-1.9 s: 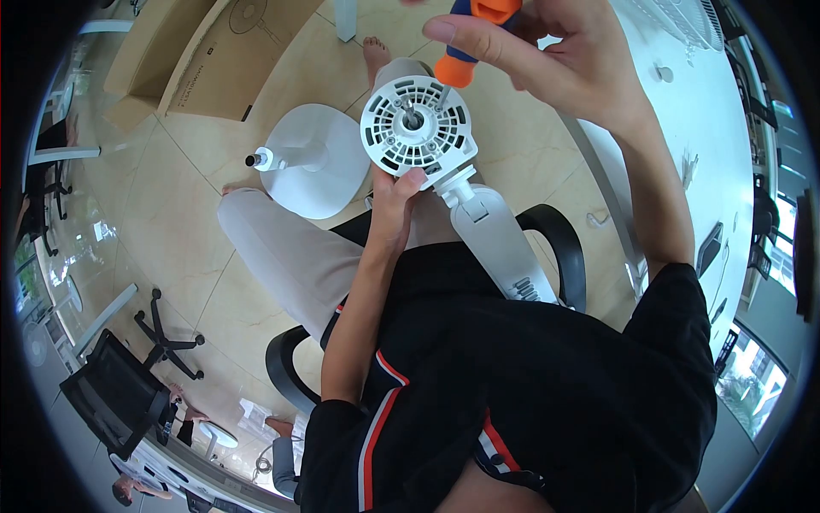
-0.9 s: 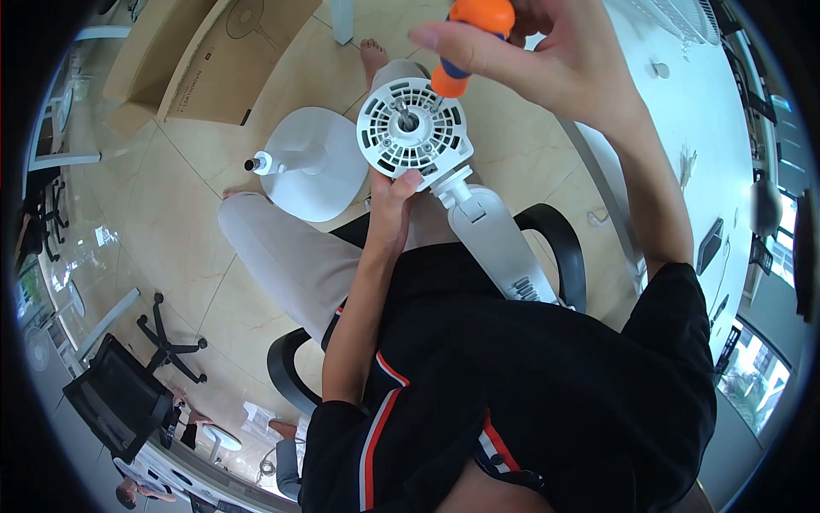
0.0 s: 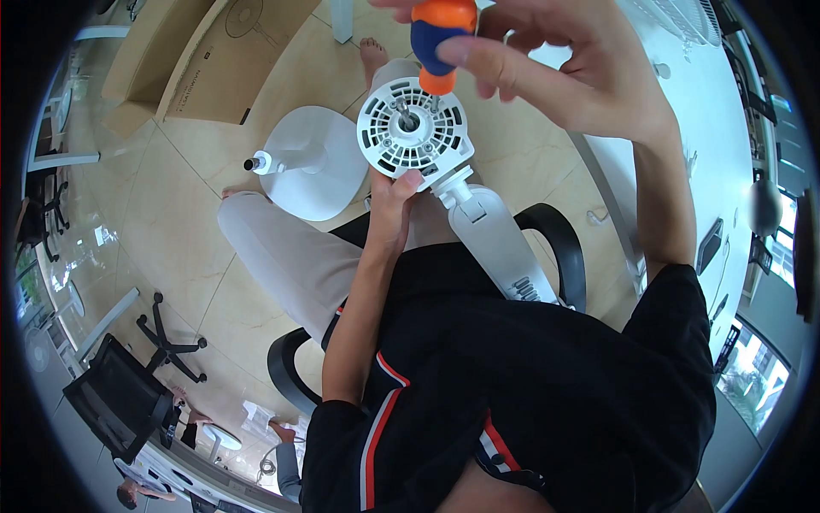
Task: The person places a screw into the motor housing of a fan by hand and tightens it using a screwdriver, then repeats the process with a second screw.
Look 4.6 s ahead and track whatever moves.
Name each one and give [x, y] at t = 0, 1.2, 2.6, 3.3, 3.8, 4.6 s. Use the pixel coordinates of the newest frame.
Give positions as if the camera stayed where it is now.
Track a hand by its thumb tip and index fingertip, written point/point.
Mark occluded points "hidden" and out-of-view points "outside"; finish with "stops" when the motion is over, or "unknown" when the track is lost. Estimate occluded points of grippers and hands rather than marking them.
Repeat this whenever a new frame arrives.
orange and blue screwdriver: [437, 54] [466, 51] [457, 55] [464, 54] [469, 42] [442, 54]
right hand: [433, 52]/outside [445, 35]/[448, 2] [450, 67]/[436, 9] [449, 54]/outside [463, 55]/[438, 8] [454, 74]/[404, 3]

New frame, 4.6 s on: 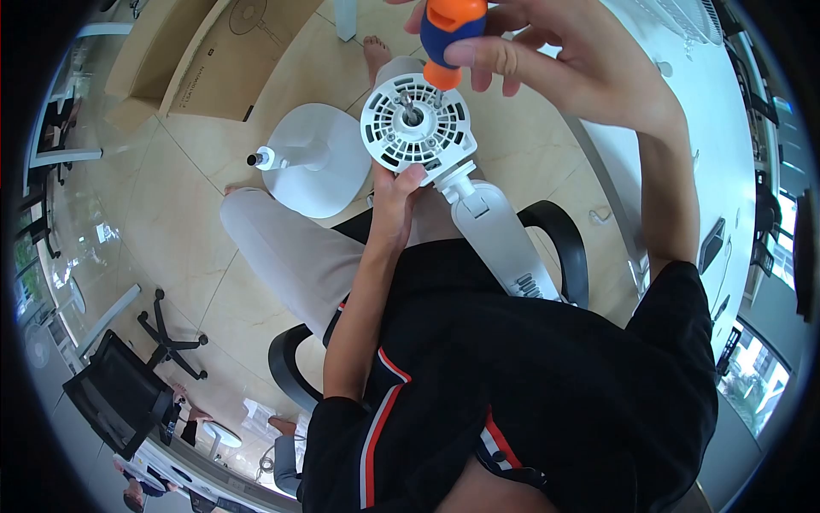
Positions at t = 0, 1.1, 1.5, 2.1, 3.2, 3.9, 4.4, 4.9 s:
orange and blue screwdriver: [446, 46] [432, 51] [439, 36] [443, 43] [453, 42] [452, 75] [439, 83] [442, 67]
right hand: [458, 66]/outside [444, 72]/outside [434, 46]/outside [476, 47]/outside [441, 17]/outside [476, 71]/outside [457, 77]/[417, 8] [443, 36]/outside

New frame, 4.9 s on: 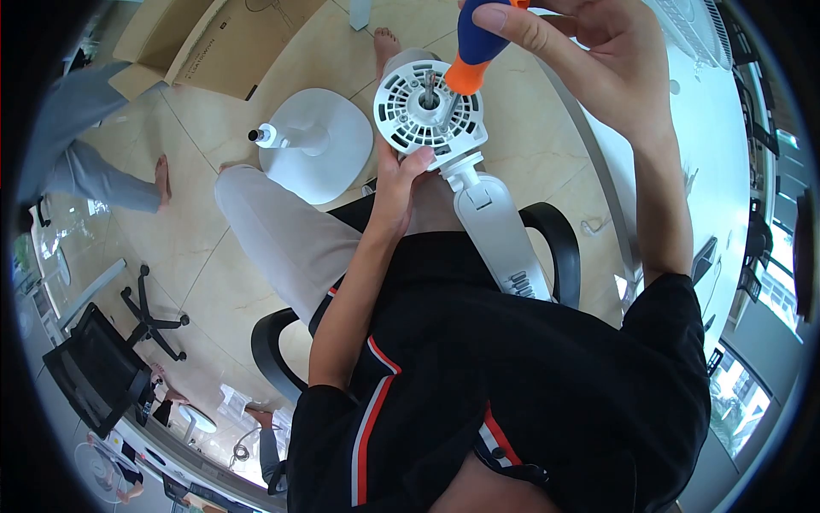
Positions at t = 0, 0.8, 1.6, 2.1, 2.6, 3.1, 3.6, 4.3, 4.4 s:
orange and blue screwdriver: [477, 46] [474, 62] [489, 60] [478, 73] [475, 64] [477, 56] [476, 80] [460, 64] [483, 61]
right hand: [485, 16]/outside [411, 74]/outside [476, 35]/outside [465, 47]/outside [475, 66]/[432, 22] [470, 66]/[435, 21] [476, 77]/[438, 26] [447, 39]/outside [493, 39]/outside

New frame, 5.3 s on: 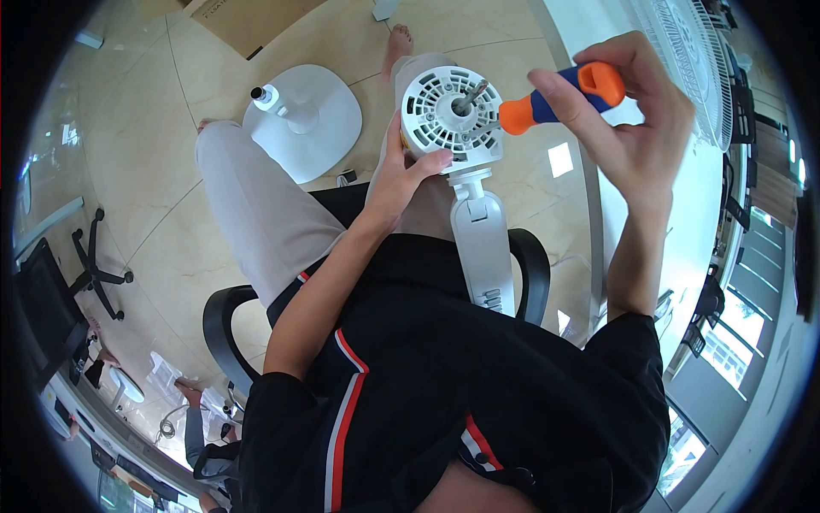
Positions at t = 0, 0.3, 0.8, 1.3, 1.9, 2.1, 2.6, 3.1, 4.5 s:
right hand: [563, 80]/[576, 48] [555, 117]/[539, 59] [553, 74]/[554, 41] [550, 85]/[543, 33] [535, 100]/[529, 21] [541, 104]/[533, 22] [514, 91]/outside [555, 97]/[548, 13] [531, 107]/[535, 28]

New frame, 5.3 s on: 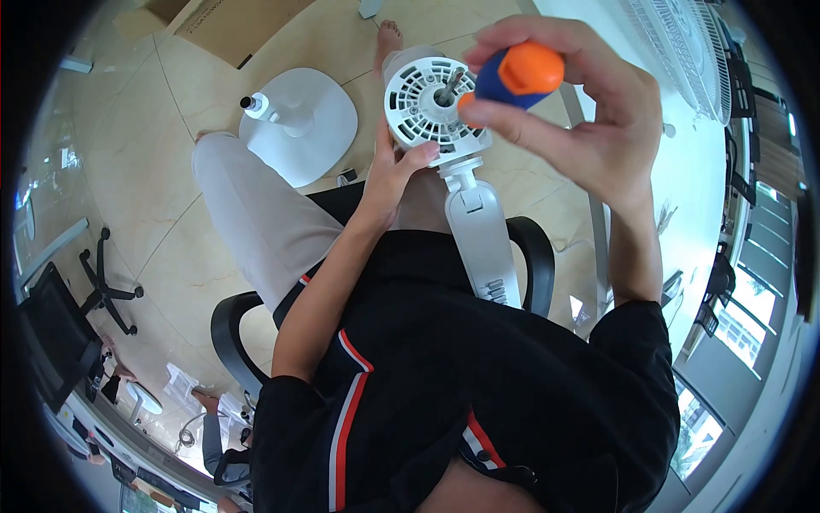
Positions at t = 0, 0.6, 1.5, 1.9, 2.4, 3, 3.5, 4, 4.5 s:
orange and blue screwdriver: [500, 83] [508, 88] [506, 90] [500, 87] [499, 72] [540, 83] [506, 82] [551, 78] [539, 101]
right hand: [503, 104]/[480, 36] [524, 123]/[495, 43] [504, 114]/[481, 17] [529, 122]/[491, 39] [512, 96]/[513, 17] [528, 123]/[534, 111] [416, 58]/[444, 127] [488, 48]/[542, 103] [493, 29]/[542, 112]

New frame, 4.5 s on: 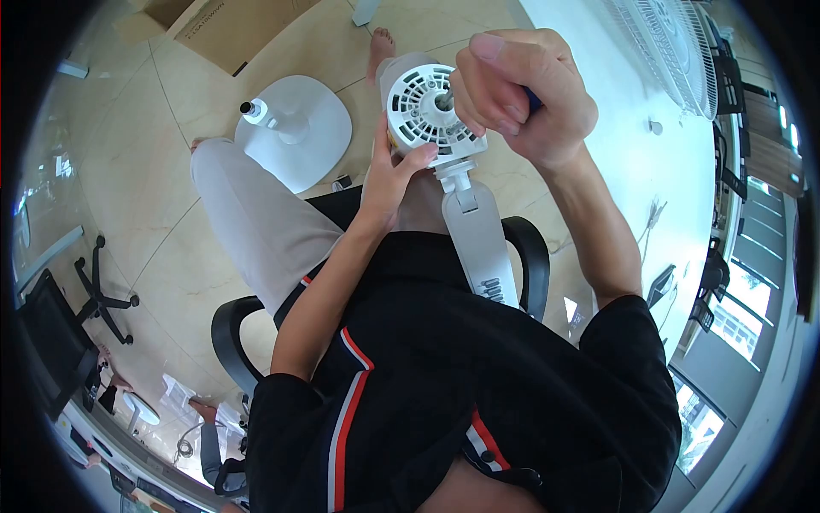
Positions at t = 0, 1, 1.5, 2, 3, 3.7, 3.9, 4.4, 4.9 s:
orange and blue screwdriver: [530, 103] [498, 107] [512, 116] [549, 121] [450, 88] [412, 72] [397, 69] [436, 57] [442, 37]
right hand: [491, 40]/[534, 112] [548, 18]/[541, 80] [570, 30]/[558, 84] [645, 52]/[629, 118] [507, 1]/[500, 63] [445, 1]/[417, 45] outside/[406, 10] [433, 2]/[436, 1] outside/[411, 2]

